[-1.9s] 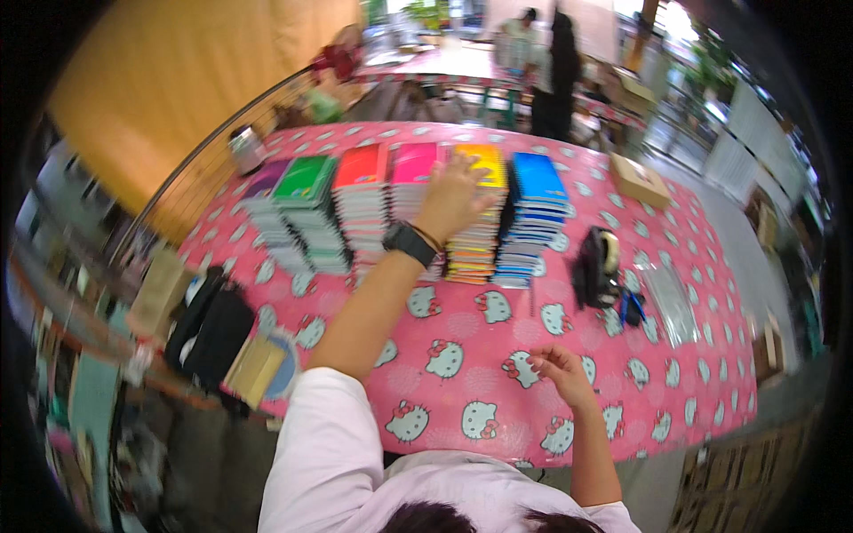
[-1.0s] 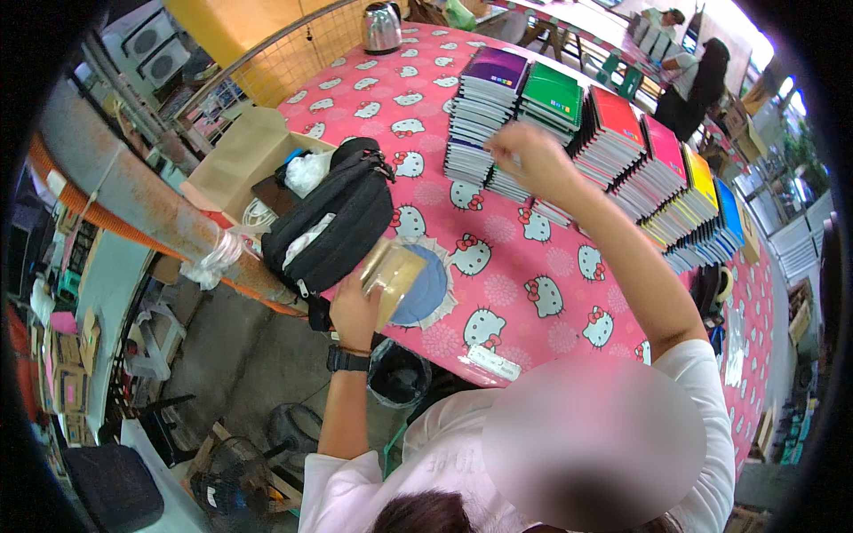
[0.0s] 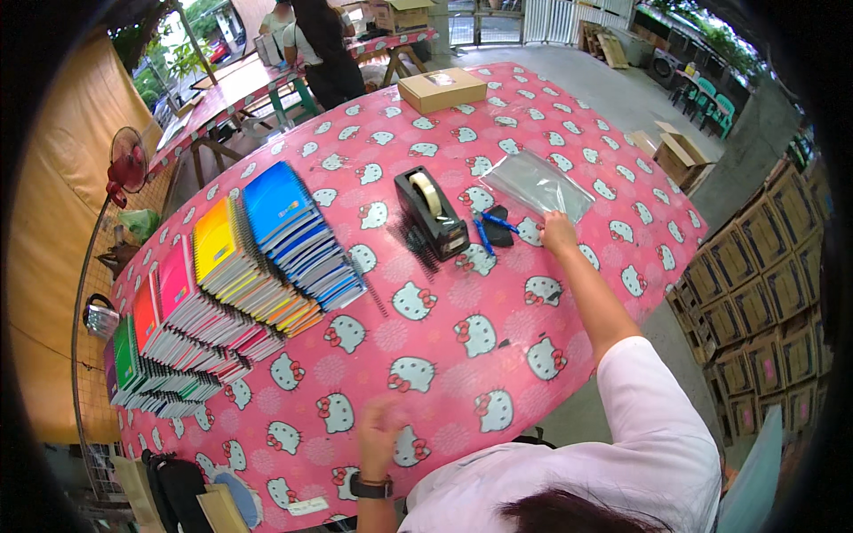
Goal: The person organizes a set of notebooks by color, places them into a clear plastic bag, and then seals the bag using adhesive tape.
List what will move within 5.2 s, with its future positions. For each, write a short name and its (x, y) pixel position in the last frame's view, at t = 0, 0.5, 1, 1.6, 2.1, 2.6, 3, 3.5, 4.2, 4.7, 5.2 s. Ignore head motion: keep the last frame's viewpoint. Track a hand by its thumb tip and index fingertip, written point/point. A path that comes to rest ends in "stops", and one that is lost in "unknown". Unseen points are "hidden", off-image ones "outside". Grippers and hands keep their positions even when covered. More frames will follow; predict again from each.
clear plastic sheets: (537, 187) (553, 167) (386, 393) (345, 425) (336, 420) (329, 425) (374, 407) (401, 385) (368, 411) (371, 408) (358, 413)
left hand: (404, 425)/(403, 409) (518, 432)/(528, 426) (353, 407)/(369, 394) (331, 426)/(344, 424) (311, 419)/(318, 422) (298, 431)/(298, 428) (402, 391)/(392, 385) (340, 400)/(324, 390) (356, 412)/(338, 395) (398, 409)/(368, 385) (255, 451)/(239, 447)
right hand: (547, 228)/(548, 220) (566, 196)/(561, 189) (451, 382)/(444, 368) (351, 442)/(351, 413) (447, 351)/(445, 339) (407, 387)/(398, 361) (399, 380)/(396, 378) (469, 331)/(465, 326) (434, 366)/(431, 355) (404, 380)/(396, 346) (349, 377)/(333, 354)

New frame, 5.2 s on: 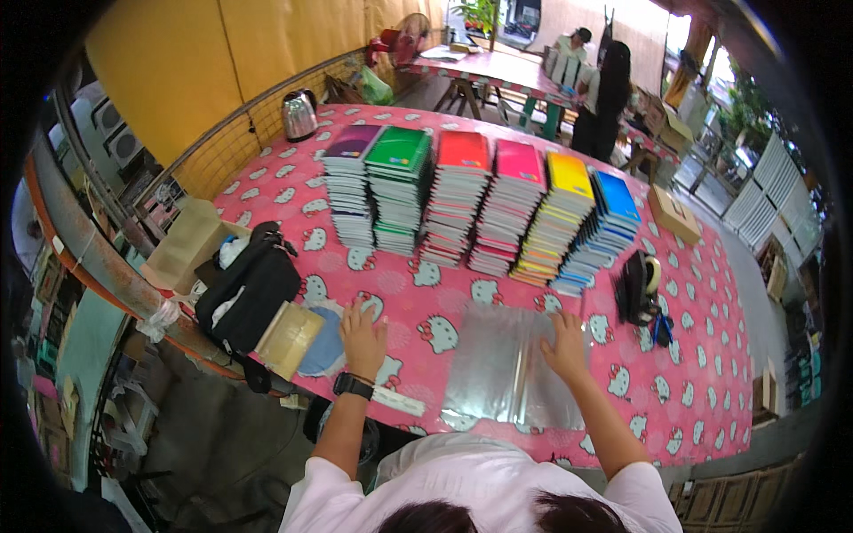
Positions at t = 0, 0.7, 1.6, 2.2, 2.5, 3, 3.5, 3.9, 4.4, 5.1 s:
purple spiral notebook: (352, 141) (346, 153) (415, 351) (416, 372) (417, 383) (416, 383) (419, 383) (418, 383) (410, 383) (431, 373)
green spiral notebook: (399, 148) (399, 148) (398, 149) (421, 350) (420, 348) (418, 348) (421, 348) (419, 347) (437, 366) (457, 353)
red spiral notebook: (462, 151) (462, 151) (462, 151) (462, 151) (462, 151) (455, 154) (459, 153) (438, 145) (413, 343) (431, 336)
left hand: (390, 324)/(376, 308) (331, 304)/(326, 286) (419, 341)/(416, 329) (401, 321)/(419, 326) (412, 340)/(415, 333) (411, 340)/(414, 333) (414, 338)/(414, 334) (411, 338)/(412, 336) (414, 347)/(414, 332) (426, 332)/(429, 327)
right hand: (535, 336)/(543, 312) (337, 168)/(329, 152) (399, 179)/(402, 151) (418, 330)/(419, 320) (454, 192)/(457, 167) (473, 184)/(472, 160) (481, 175)/(479, 163) (478, 152)/(471, 132) (438, 310)/(435, 302) (531, 190)/(537, 175)

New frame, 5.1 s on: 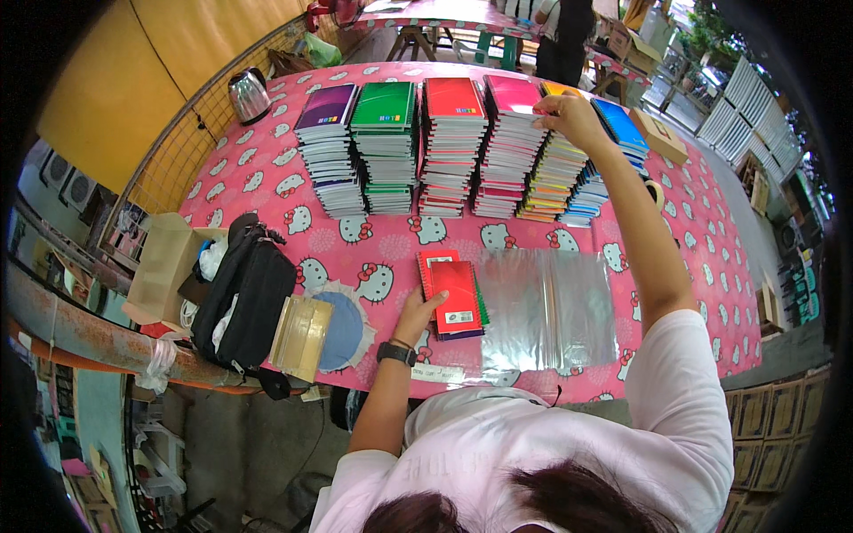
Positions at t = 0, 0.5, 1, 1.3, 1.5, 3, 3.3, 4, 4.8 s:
red spiral notebook: (453, 296) (451, 296) (450, 297) (441, 255) (430, 259) (447, 257) (505, 234) hidden hidden
pink spiral notebook: (514, 95) (509, 93) (489, 138) (460, 298) (451, 298) (480, 293) (524, 252) hidden hidden
yellow spiral notebook: (562, 91) (562, 91) (562, 91) (562, 91) (562, 91) (463, 309) (488, 290) hidden hidden
blue spiral notebook: (620, 124) (620, 124) (620, 124) (620, 124) (620, 124) (518, 243) (509, 302) (549, 314) (547, 294)
left hand: (446, 291)/(446, 285) (442, 292)/(443, 285) (423, 279)/(440, 280) (438, 286)/(444, 283) (433, 290)/(436, 286) (439, 287)/(444, 284) (511, 310)/(488, 272) (547, 326)/(538, 280) (549, 287)/(528, 292)
right hand: (534, 123)/(537, 107) (531, 113)/(532, 101) (538, 120)/(528, 118) (466, 256)/(467, 258) (510, 167)/(511, 156) (538, 265)/(545, 251) (525, 324)/(538, 280) (552, 328)/(558, 281) (589, 283)/(591, 283)

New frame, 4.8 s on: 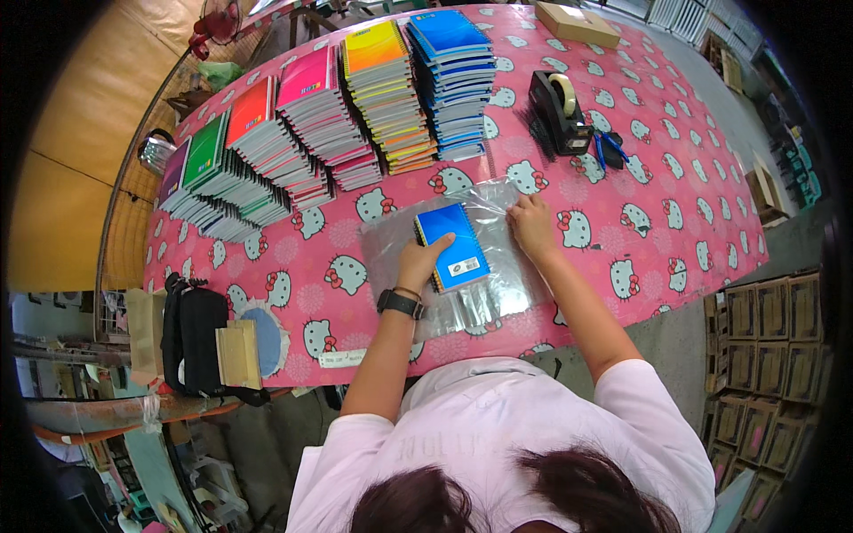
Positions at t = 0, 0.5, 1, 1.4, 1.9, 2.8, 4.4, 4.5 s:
left hand: (446, 239)/(434, 248) (452, 247)/(412, 244) (467, 257)/(421, 231) (462, 256)/(425, 232) (423, 251)/(421, 237) (393, 257)/(383, 245) (459, 331)/(460, 307) (451, 330)/(455, 312)
right hand: (506, 217)/(510, 216) (512, 266)/(510, 244) (485, 246)/(497, 228) (477, 196)/(479, 186) (466, 258)/(473, 224) (447, 271)/(453, 231) (455, 252)/(454, 253) (453, 252)/(453, 253)

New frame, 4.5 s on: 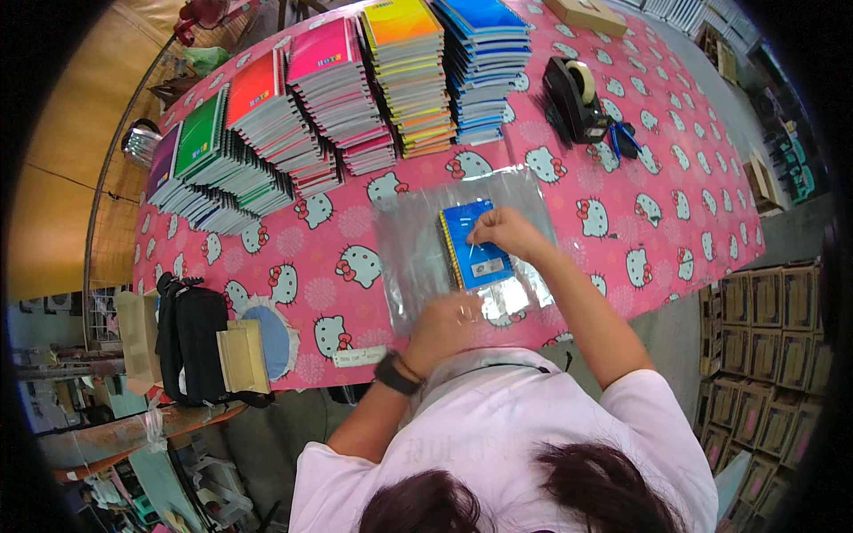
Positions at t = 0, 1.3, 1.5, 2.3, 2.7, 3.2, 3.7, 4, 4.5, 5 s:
left hand: (478, 322)/(479, 303) (477, 261)/(472, 219) (468, 263)/(463, 222) (468, 261)/(463, 220) (472, 260)/(468, 219) (477, 258)/(470, 216) (471, 233)/(455, 197) (450, 275)/(444, 244) (478, 271)/(459, 222) (453, 267)/(443, 238)
right hand: (475, 240)/(473, 241) (495, 314)/(504, 229) (591, 150)/(605, 133) (578, 116)/(586, 111) (601, 127)/(607, 122) (531, 181)/(528, 176) (515, 250)/(526, 238) (512, 273)/(506, 230) (499, 268)/(507, 208) (538, 270)/(509, 247)

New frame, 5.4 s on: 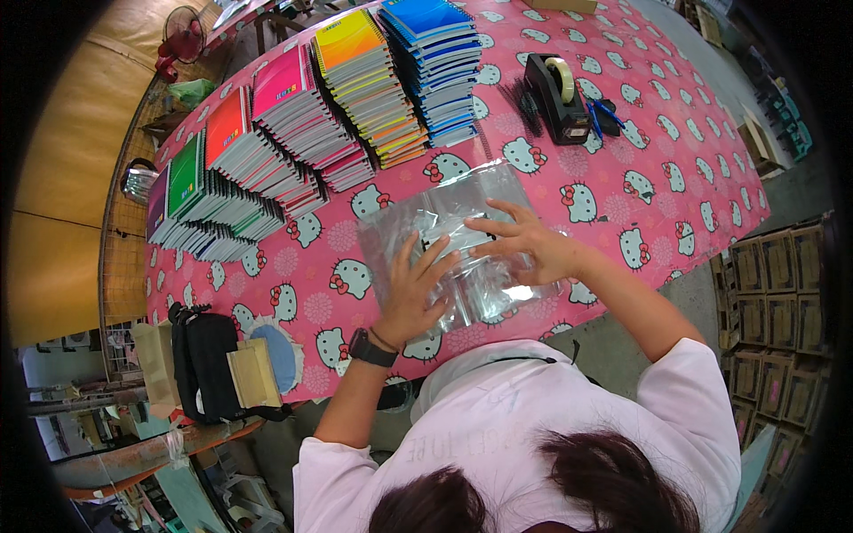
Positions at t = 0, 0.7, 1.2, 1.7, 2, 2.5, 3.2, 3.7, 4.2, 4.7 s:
left hand: (438, 298)/(454, 254) (435, 294)/(464, 251) (435, 291)/(464, 250) (428, 286)/(461, 249) (437, 290)/(468, 247) (444, 276)/(451, 234) (459, 265)/(451, 237) (431, 235)/(396, 209) (473, 287)/(454, 246) (470, 284)/(456, 243)
right hand: (522, 273)/(475, 255) (502, 277)/(465, 236) (588, 108)/(588, 111) (571, 136)/(572, 148) (474, 205)/(489, 209) (500, 246)/(499, 217) (481, 251)/(466, 209) (448, 245)/(461, 222) (547, 125)/(542, 121) (583, 116)/(583, 115)

